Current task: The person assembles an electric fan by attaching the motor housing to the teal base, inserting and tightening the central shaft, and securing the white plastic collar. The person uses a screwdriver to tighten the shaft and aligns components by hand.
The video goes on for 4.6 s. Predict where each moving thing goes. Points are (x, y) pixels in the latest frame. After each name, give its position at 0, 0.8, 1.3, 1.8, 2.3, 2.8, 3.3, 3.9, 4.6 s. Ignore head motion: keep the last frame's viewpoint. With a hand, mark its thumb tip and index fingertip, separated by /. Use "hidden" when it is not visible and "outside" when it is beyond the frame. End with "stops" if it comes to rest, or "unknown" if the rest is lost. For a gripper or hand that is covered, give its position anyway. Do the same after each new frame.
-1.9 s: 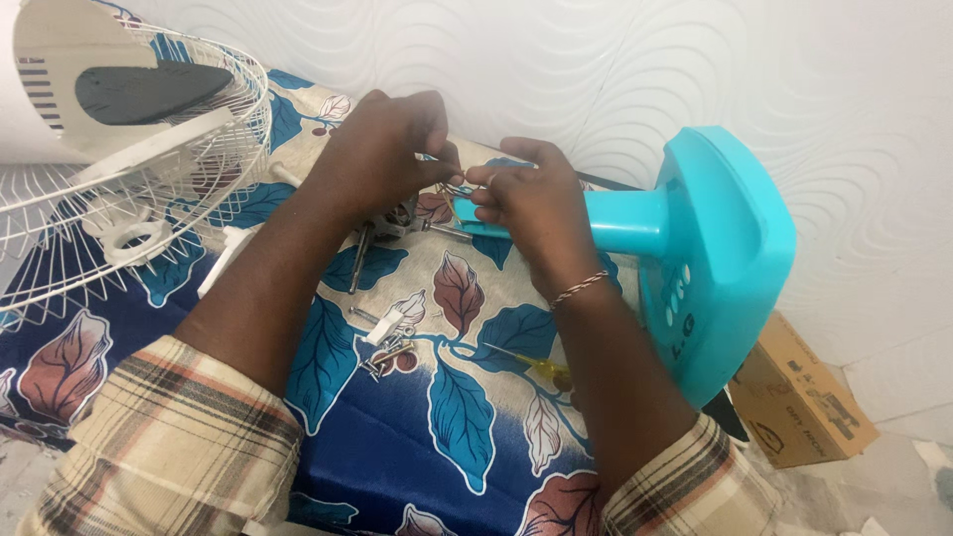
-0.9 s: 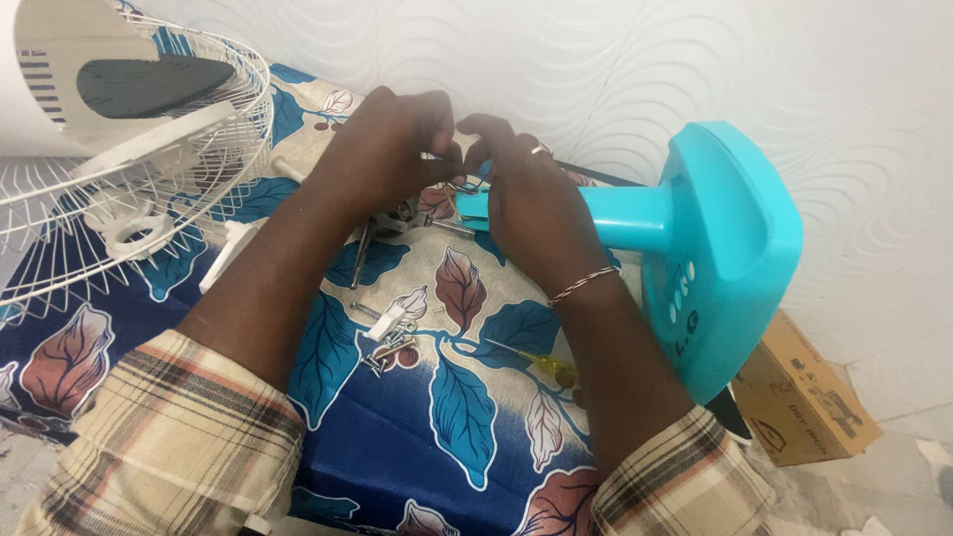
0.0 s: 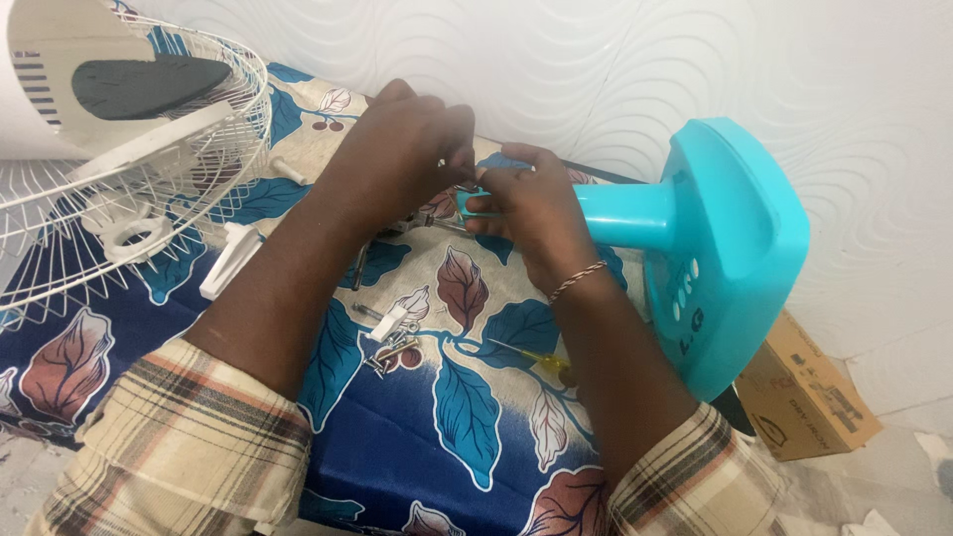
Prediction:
left hand: (467, 159)/(455, 151) (454, 165)/(431, 147) (456, 167)/(438, 153) (460, 163)/(442, 151) (461, 163)/(439, 154) (459, 166)/(440, 152) (454, 162)/(432, 149) (454, 168)/(440, 144) (465, 177)/(452, 156)
right hand: (477, 171)/(501, 154) (482, 167)/(506, 130) (486, 167)/(511, 143) (476, 168)/(503, 145) (480, 188)/(481, 113) (490, 172)/(510, 103) (499, 168)/(482, 108) (485, 180)/(488, 121) (506, 193)/(498, 168)

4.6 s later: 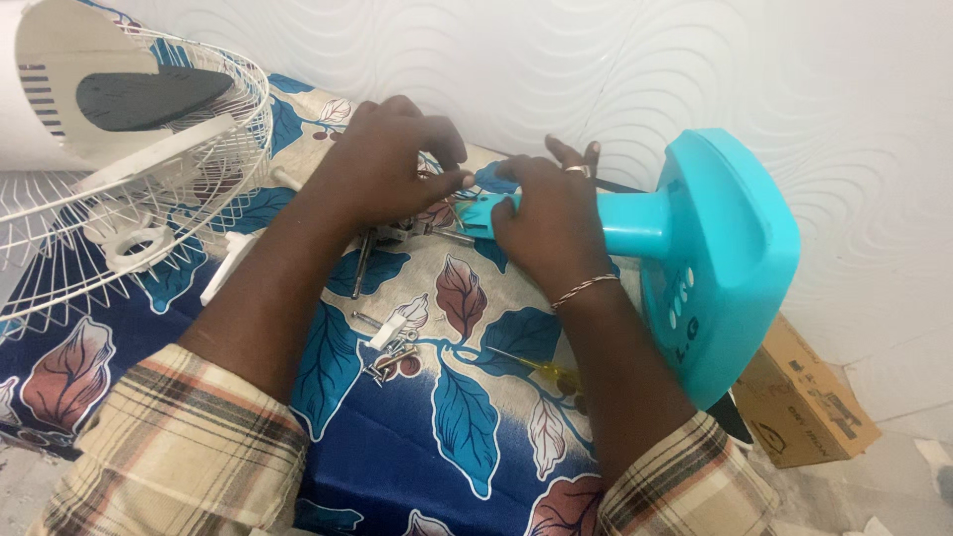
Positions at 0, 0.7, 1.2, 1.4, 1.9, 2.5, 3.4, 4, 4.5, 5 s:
left hand: (466, 183)/(453, 163) (439, 200)/(446, 169) (444, 195)/(443, 178) (442, 205)/(424, 200) (446, 210)/(445, 199) (450, 215)/(442, 203) (435, 186)/(448, 164) (450, 183)/(462, 177) (439, 196)/(440, 192) (429, 212)/(439, 197)
right hand: (506, 199)/(498, 174) (493, 227)/(467, 228) (475, 235)/(443, 217) (473, 236)/(441, 213) (506, 194)/(479, 188) (518, 191)/(495, 185) (516, 183)/(500, 182) (513, 174)/(501, 180) stops

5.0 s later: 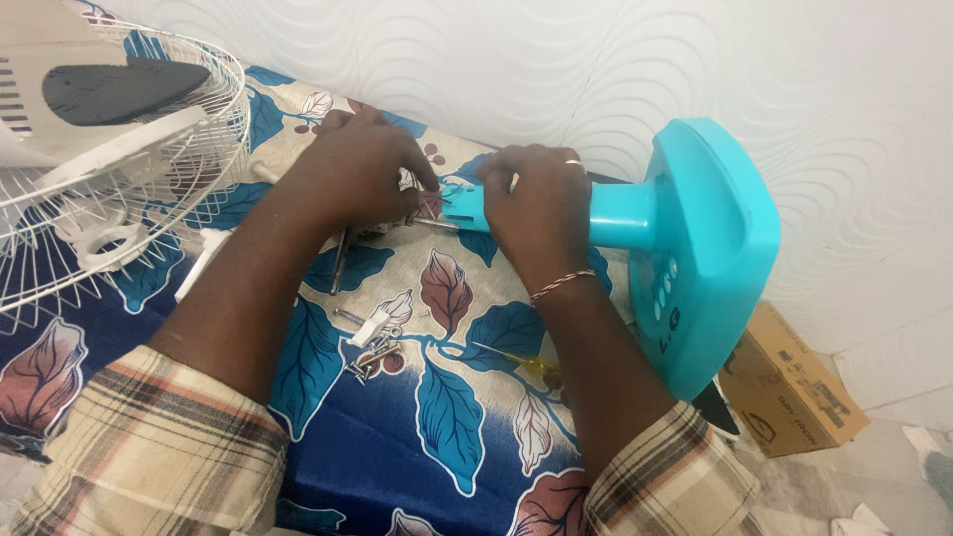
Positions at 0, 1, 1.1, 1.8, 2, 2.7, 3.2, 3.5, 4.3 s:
left hand: (415, 208)/(425, 192) (421, 156)/(416, 147) (427, 170)/(420, 147) (414, 186)/(431, 165) (409, 193)/(424, 171) (402, 159)/(412, 155) (410, 156)/(411, 144) (409, 149)/(392, 129) (432, 186)/(423, 160)
right hand: (498, 164)/(486, 173) (462, 218)/(434, 173) (464, 221)/(435, 172) (463, 220)/(434, 187) (481, 184)/(464, 174) (493, 218)/(486, 169) (489, 222)/(485, 176) (487, 222)/(482, 172) (493, 214)/(478, 177)

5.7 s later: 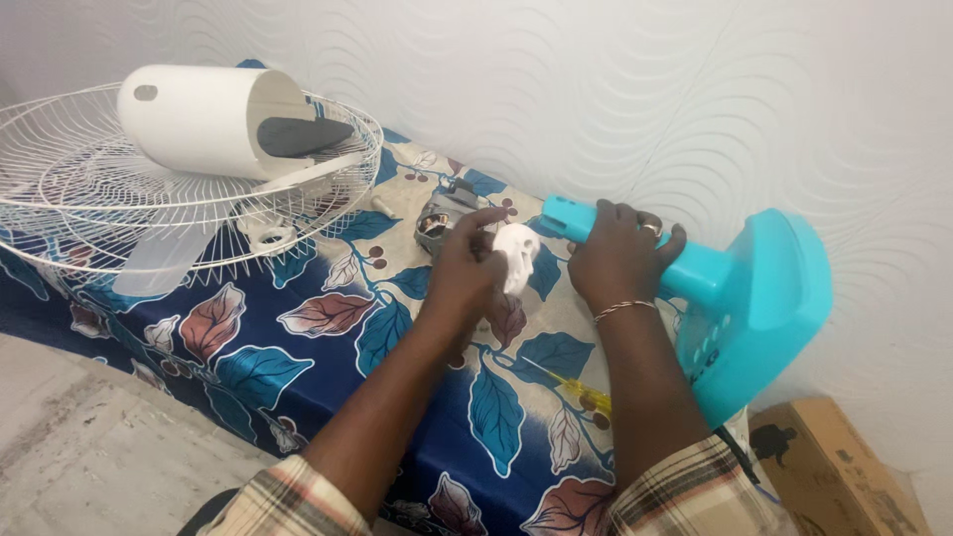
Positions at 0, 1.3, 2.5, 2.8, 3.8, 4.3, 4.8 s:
teal fan base: (722, 295) (736, 292) stops
white plastic collar bracket: (514, 255) (510, 218) (503, 219) (513, 220) (517, 212) (524, 214) (510, 207)
left hand: (502, 263)/(503, 218) (533, 237)/(503, 185) (527, 238)/(493, 184) (514, 230)/(515, 217) (513, 221)/(478, 172) (509, 204)/(506, 182) (503, 184)/(528, 190)

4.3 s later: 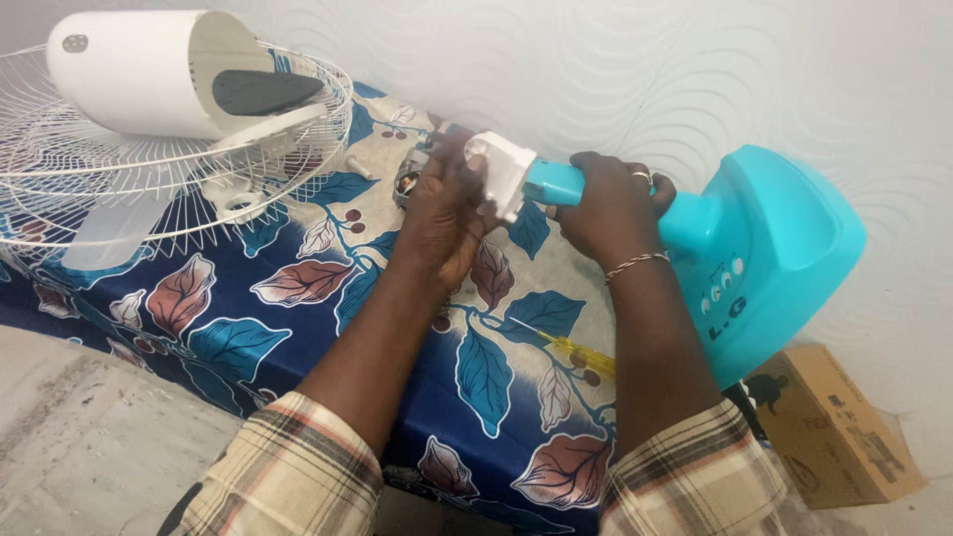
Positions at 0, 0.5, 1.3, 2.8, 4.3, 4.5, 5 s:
left hand: (479, 161)/(477, 137) (472, 139)/(502, 145) (490, 200)/(499, 162) (477, 202)/(489, 169) (499, 200)/(493, 152) (499, 199)/(494, 154) (508, 217)/(500, 158)

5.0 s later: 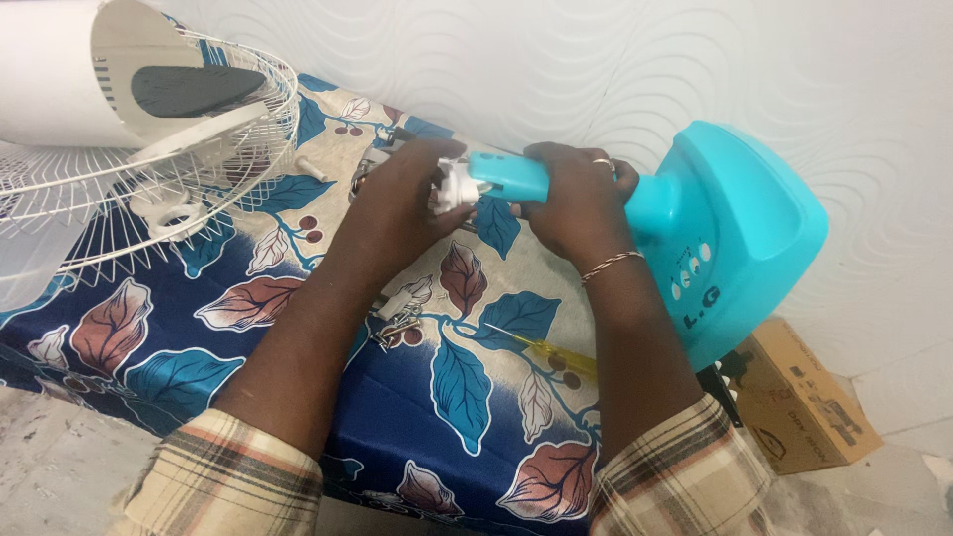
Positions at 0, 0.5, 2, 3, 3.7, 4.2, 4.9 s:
teal fan base: (697, 225) (697, 222) (696, 215) (686, 210) stops
white plastic collar bracket: (456, 185) (450, 201) (446, 213) (443, 218) (440, 212) stops
left hand: (471, 217)/(458, 154) (471, 229)/(456, 174) (464, 240)/(460, 169) (475, 239)/(470, 181) (475, 238)/(465, 184) (473, 238)/(462, 187) (470, 236)/(465, 176)
right hand: (511, 212)/(529, 158) (511, 225)/(513, 171) (519, 246)/(514, 179) (510, 247)/(500, 180) (512, 196)/(511, 171) (512, 192)/(511, 170) (488, 186)/(497, 164)

